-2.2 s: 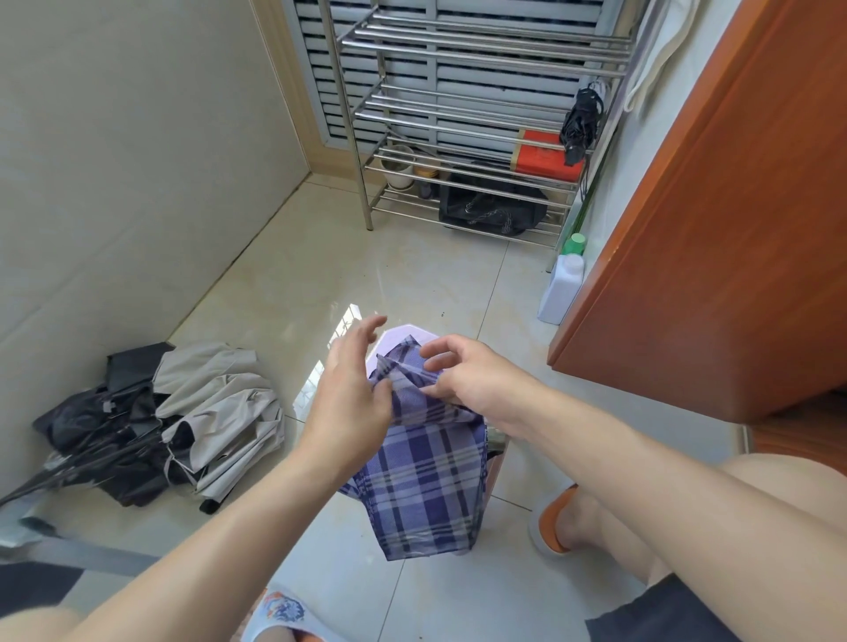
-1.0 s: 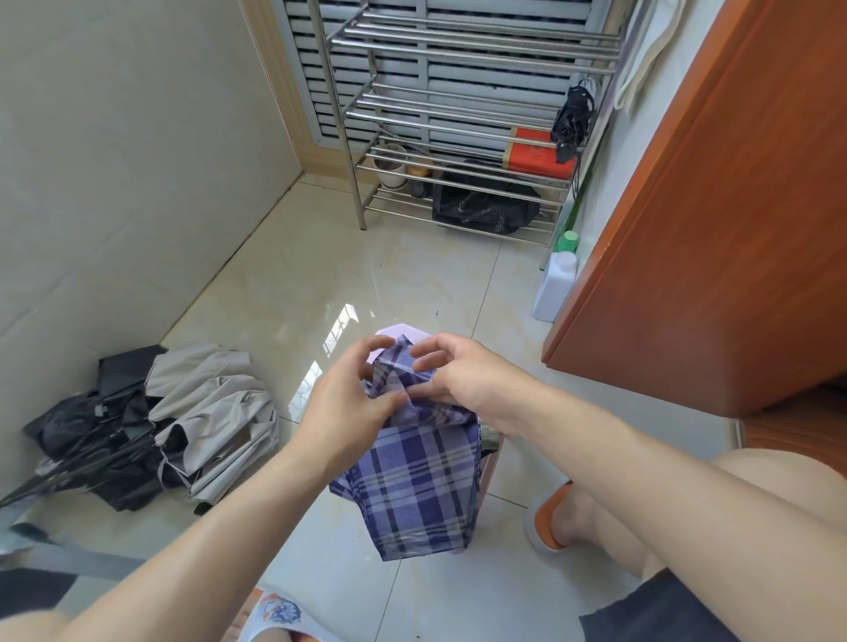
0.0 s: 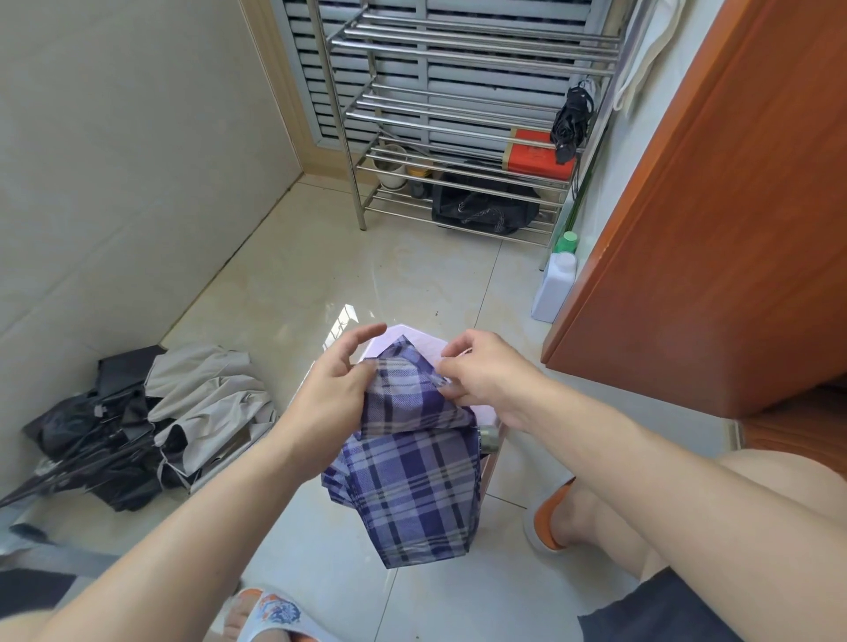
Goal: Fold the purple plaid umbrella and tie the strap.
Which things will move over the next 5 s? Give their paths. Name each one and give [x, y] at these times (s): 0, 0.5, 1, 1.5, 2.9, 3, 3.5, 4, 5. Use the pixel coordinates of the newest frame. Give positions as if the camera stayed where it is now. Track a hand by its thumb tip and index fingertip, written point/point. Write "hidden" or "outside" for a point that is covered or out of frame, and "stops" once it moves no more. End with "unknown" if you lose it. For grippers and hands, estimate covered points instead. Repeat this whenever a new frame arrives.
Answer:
purple plaid umbrella: [409, 445] [408, 445] [407, 444] [406, 442] [405, 454] [399, 437] [361, 273] [374, 288] [367, 316]
left hand: [370, 366]/[395, 330] [375, 369]/[402, 341] [374, 358]/[399, 330] [382, 338]/[388, 323] [333, 438]/[339, 436] [318, 421]/[325, 426] [357, 351]/[346, 296] [342, 326]/[340, 335] [246, 261]/[285, 280]
right hand: [438, 372]/[441, 363] [432, 388]/[420, 350] [424, 339]/[427, 336] [441, 359]/[426, 331] [482, 459]/[470, 460] [478, 449]/[467, 437] [457, 310]/[445, 262] [462, 302]/[461, 261] [465, 316]/[461, 279]

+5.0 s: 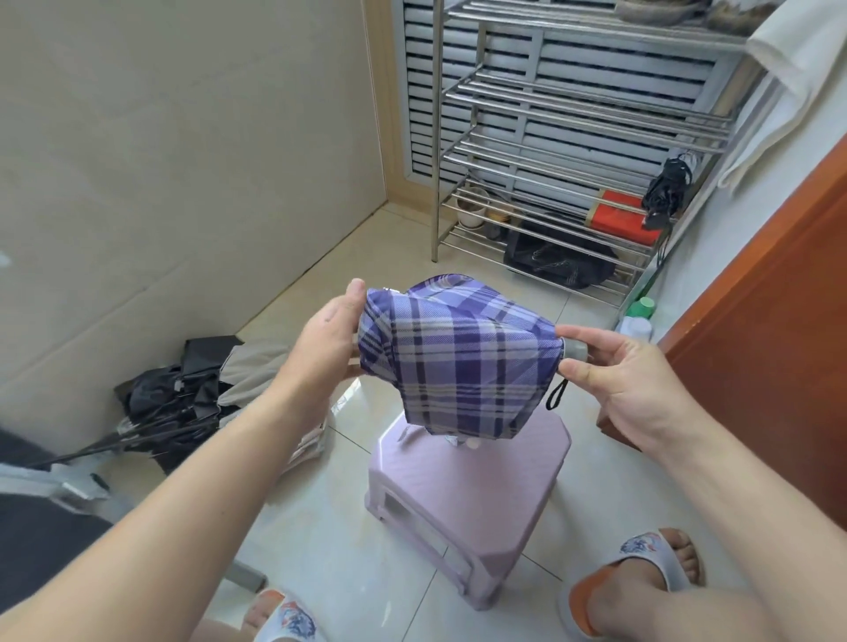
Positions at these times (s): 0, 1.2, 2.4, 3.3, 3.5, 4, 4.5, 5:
purple plaid umbrella: [461, 352] [469, 478] [475, 479] [475, 469] [477, 468] [467, 470] [463, 461] [476, 280]
left hand: [365, 284]/[391, 305] [483, 408]/[458, 378] [477, 396]/[486, 390] [461, 369]/[476, 344] [444, 349]/[460, 338] [412, 509]/[421, 497] [394, 463]/[401, 462] [393, 306]/[404, 285]
right hand: [560, 371]/[551, 332] [493, 432]/[495, 417] [504, 417]/[495, 377] [531, 407]/[524, 386] [529, 394]/[525, 398] [515, 483]/[505, 482] [540, 456]/[548, 470] [564, 299]/[562, 292]

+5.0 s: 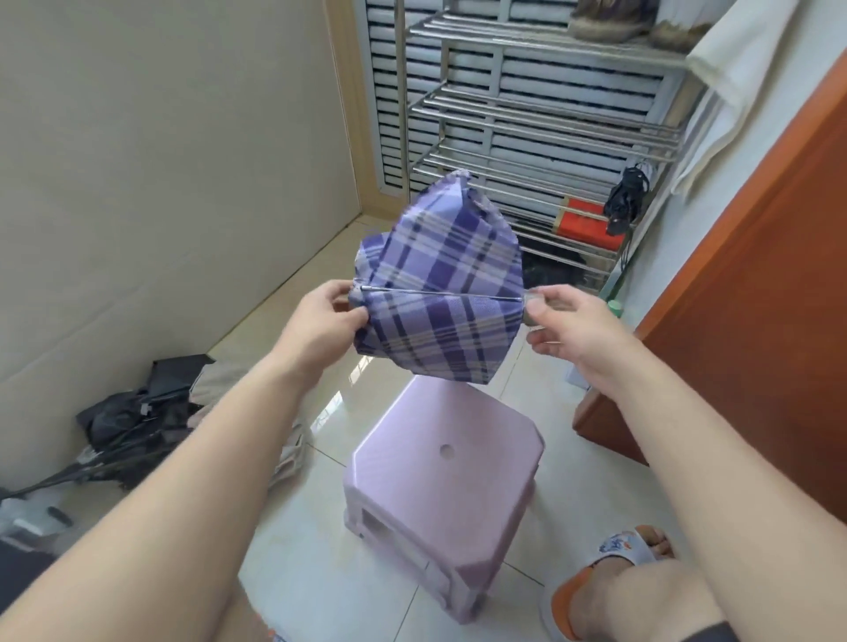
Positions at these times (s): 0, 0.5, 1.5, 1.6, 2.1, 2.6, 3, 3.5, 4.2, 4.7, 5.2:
purple plaid umbrella: [441, 289] [449, 446] [467, 455] [468, 454] [468, 454] [477, 456] [472, 459] [475, 456] [448, 475] [464, 485] [463, 478]
left hand: [360, 317]/[370, 296] [379, 488]/[380, 473] [449, 416]/[461, 356] [439, 406]/[436, 351] [436, 393]/[458, 381] [469, 397]/[485, 389] [470, 406]/[479, 393] [451, 546]/[449, 547] [410, 397]/[409, 391] [453, 411]/[466, 388] [465, 393]/[441, 376]
right hand: [526, 304]/[525, 297] [528, 478]/[525, 471] [493, 437]/[488, 441] [508, 431]/[501, 438] [550, 405]/[544, 414] [531, 421]/[524, 414] [538, 432]/[530, 421] [529, 559]/[501, 552] [468, 396]/[466, 390] [473, 438]/[462, 398] [508, 428]/[502, 419]

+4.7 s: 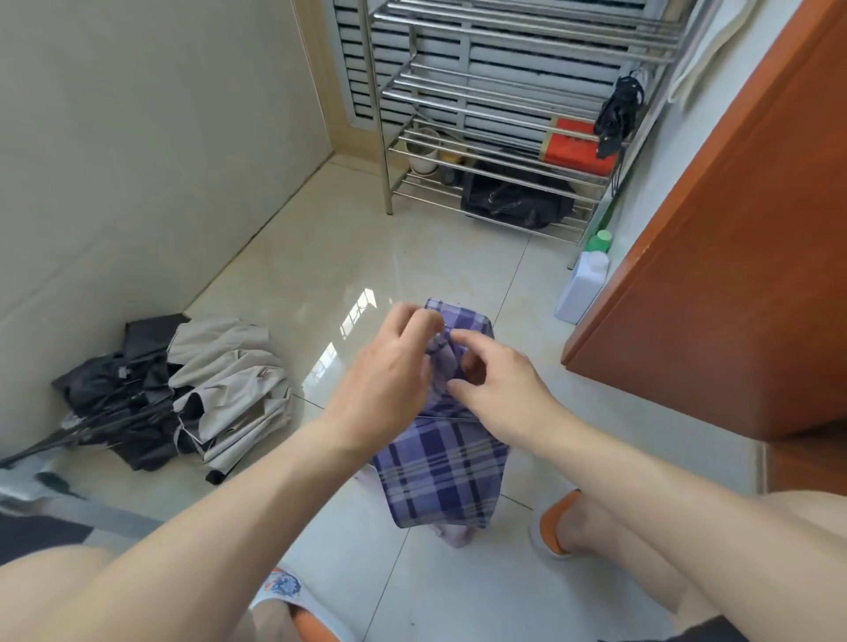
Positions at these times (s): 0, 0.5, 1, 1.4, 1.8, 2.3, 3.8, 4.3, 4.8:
left hand: [429, 352]/[440, 328] [439, 333]/[415, 317] [380, 343]/[394, 324] [417, 333]/[418, 303] [396, 360]/[437, 336] [413, 343]/[423, 324] [414, 324]/[421, 299] [399, 332]/[406, 311] [396, 313]/[399, 300]
right hand: [451, 379]/[438, 339] [489, 367]/[482, 358] [489, 382]/[486, 369] [492, 381]/[472, 370] [484, 383]/[478, 344] [475, 389]/[472, 359] [477, 364]/[477, 364] [509, 368]/[499, 361] [504, 340]/[493, 328]

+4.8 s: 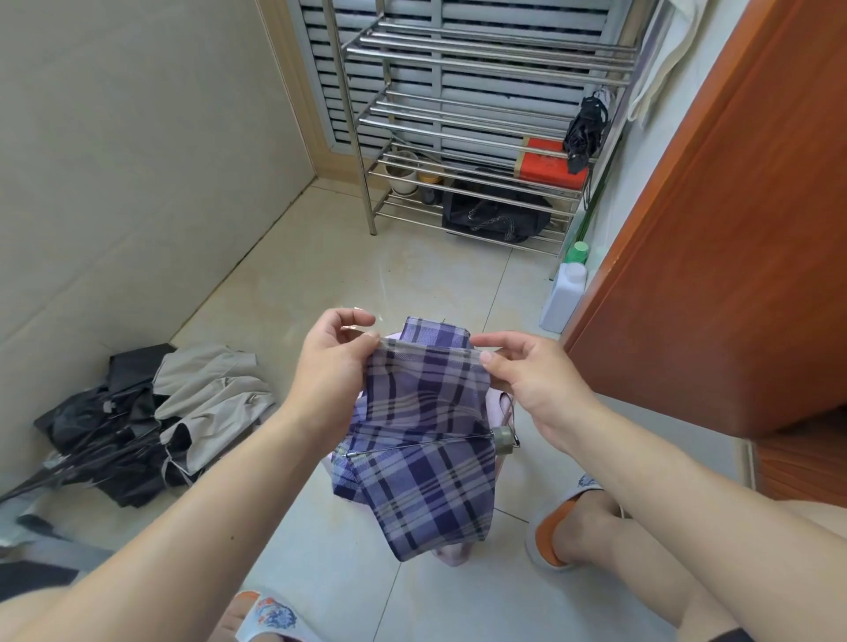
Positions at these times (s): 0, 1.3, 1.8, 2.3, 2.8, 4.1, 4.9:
left hand: [374, 336]/[376, 324] [389, 339]/[385, 316] [396, 336]/[390, 313] [393, 332]/[399, 312] [393, 328]/[398, 308] [384, 326]/[398, 308] [386, 507]/[396, 491]
right hand: [481, 357]/[469, 345] [452, 361]/[480, 351] [454, 366]/[460, 321] [452, 345]/[459, 316] [454, 369]/[454, 328] [472, 332]/[466, 333] [481, 425]/[470, 390]

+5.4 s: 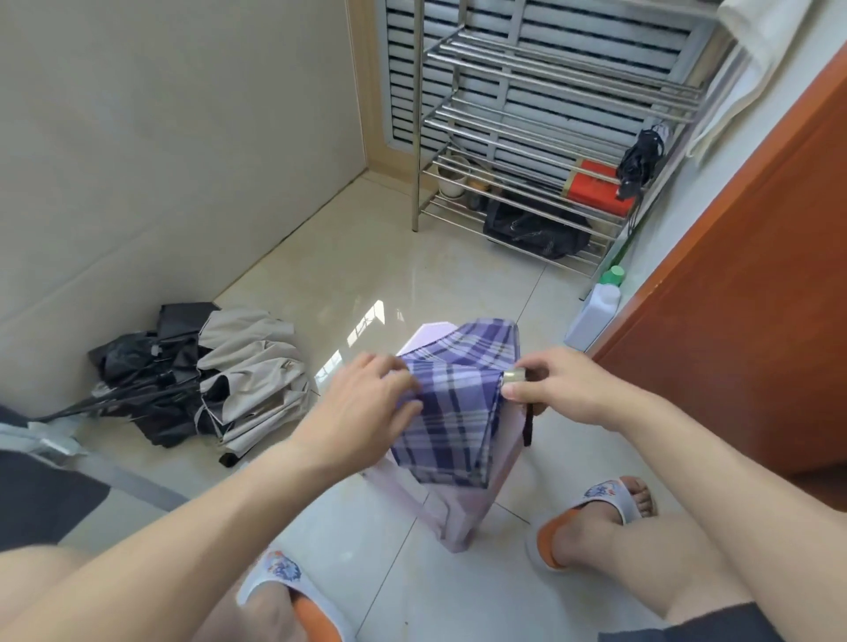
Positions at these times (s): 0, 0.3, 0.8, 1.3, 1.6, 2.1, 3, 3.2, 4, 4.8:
purple plaid umbrella: [447, 394] [437, 379] [389, 418] [371, 429] [401, 408] [404, 420] [409, 402] [410, 404] [414, 320] [428, 287]
left hand: [417, 400]/[415, 392] [437, 394]/[440, 317] [410, 423]/[413, 395] [396, 440]/[406, 421] [402, 436]/[394, 401] [382, 426]/[428, 376] [381, 413]/[415, 365] [384, 450]/[414, 363] [361, 349]/[391, 324] [364, 335]/[420, 355]
right hand: [503, 390]/[510, 393] [511, 321]/[527, 337] [476, 322]/[474, 328] [465, 350]/[457, 333] [498, 322]/[512, 370] [445, 433]/[432, 335] [464, 411]/[455, 373] [465, 431]/[478, 408] [431, 362]/[422, 387] [449, 326]/[465, 348]

